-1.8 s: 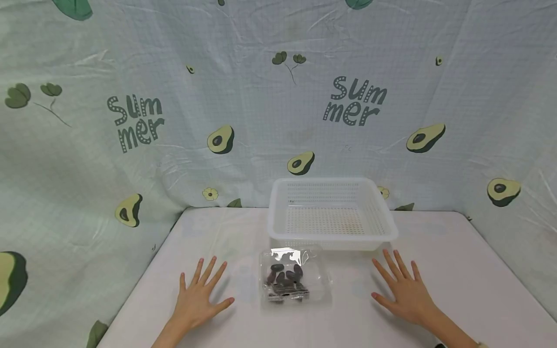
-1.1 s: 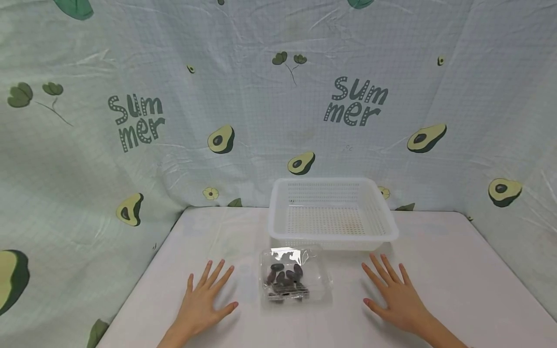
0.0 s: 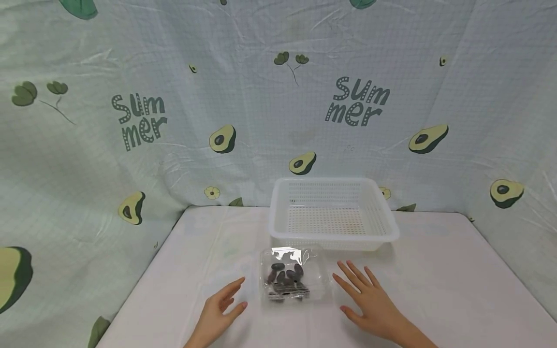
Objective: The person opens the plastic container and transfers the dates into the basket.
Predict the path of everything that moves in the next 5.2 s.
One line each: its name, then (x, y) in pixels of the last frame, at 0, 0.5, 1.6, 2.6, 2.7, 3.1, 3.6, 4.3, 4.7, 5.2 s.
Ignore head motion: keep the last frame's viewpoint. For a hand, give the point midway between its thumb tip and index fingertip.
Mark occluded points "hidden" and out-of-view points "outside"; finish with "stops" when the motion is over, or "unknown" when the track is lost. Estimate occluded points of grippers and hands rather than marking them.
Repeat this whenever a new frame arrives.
left hand: (244, 290) (242, 285) (254, 285) (259, 292) (259, 292) (260, 293) (259, 292) (258, 292) (258, 290) (259, 285)
right hand: (333, 290) (316, 288) (272, 285) (260, 295) (261, 295) (257, 294) (260, 286) (261, 291) (265, 291) (290, 292)

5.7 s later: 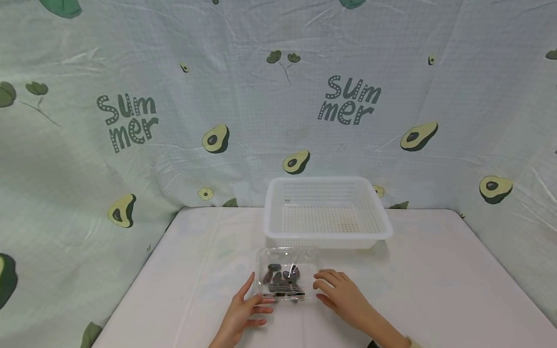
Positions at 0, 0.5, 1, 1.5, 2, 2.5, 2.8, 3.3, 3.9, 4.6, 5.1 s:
left hand: (254, 283) (254, 284) (254, 285) (254, 284) (254, 284) (254, 285) (254, 285) (252, 285) (269, 279) (272, 279) unknown
right hand: (312, 293) (315, 294) (316, 289) (315, 282) (317, 274) (316, 246) (317, 239) (320, 245) (303, 271) (294, 275) (290, 275)

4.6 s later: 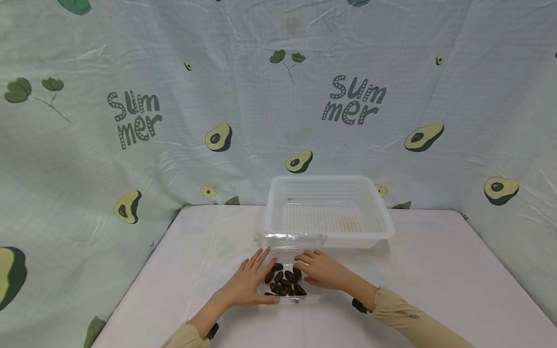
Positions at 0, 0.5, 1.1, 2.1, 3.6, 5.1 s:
dark brown date: (298, 273) (297, 273) (299, 275) (322, 273) (341, 198) (343, 217)
right hand: (295, 274) (292, 273) (294, 276) (315, 274) (335, 199) (333, 198)

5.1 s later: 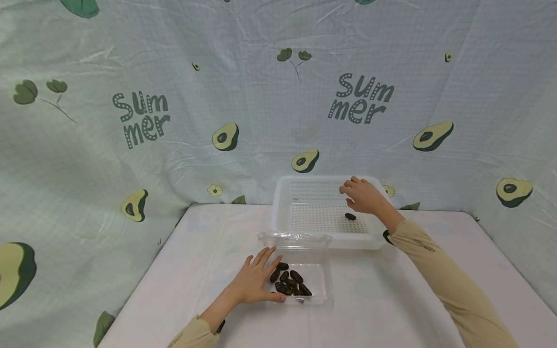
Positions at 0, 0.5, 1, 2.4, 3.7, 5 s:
dark brown date: (297, 276) (297, 276) (297, 276) (297, 276) (298, 279) (325, 275)
right hand: (340, 197) (345, 215) (345, 245) (295, 278) (293, 280) (317, 277)

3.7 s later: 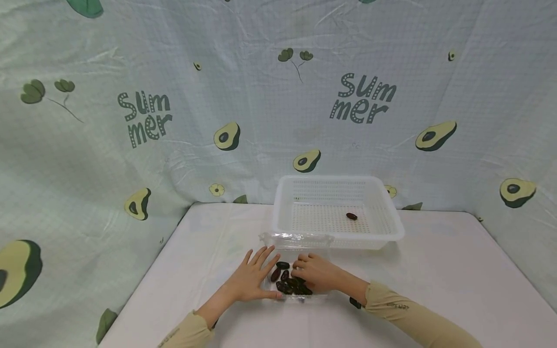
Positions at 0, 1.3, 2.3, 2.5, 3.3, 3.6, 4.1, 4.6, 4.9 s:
dark brown date: (298, 278) (325, 275) (357, 221) (353, 210) (346, 192) (346, 191) (343, 205) stops
right hand: (294, 279) (317, 277) (349, 222) (345, 212) (339, 192) (339, 192) (339, 193) (340, 196) (343, 202)

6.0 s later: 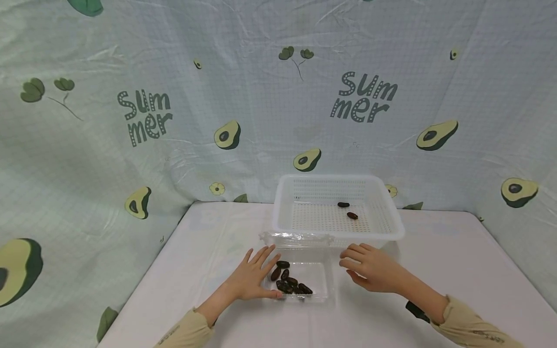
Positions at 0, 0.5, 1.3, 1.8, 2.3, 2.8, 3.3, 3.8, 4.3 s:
dark brown date: (283, 264) (283, 264) (283, 264) (285, 265) (294, 269) (299, 274) (313, 274) (331, 269) (353, 244)
right hand: (339, 267) (313, 277) (285, 273) (286, 273) (291, 272) (294, 273) (307, 274) (325, 270) (347, 246)

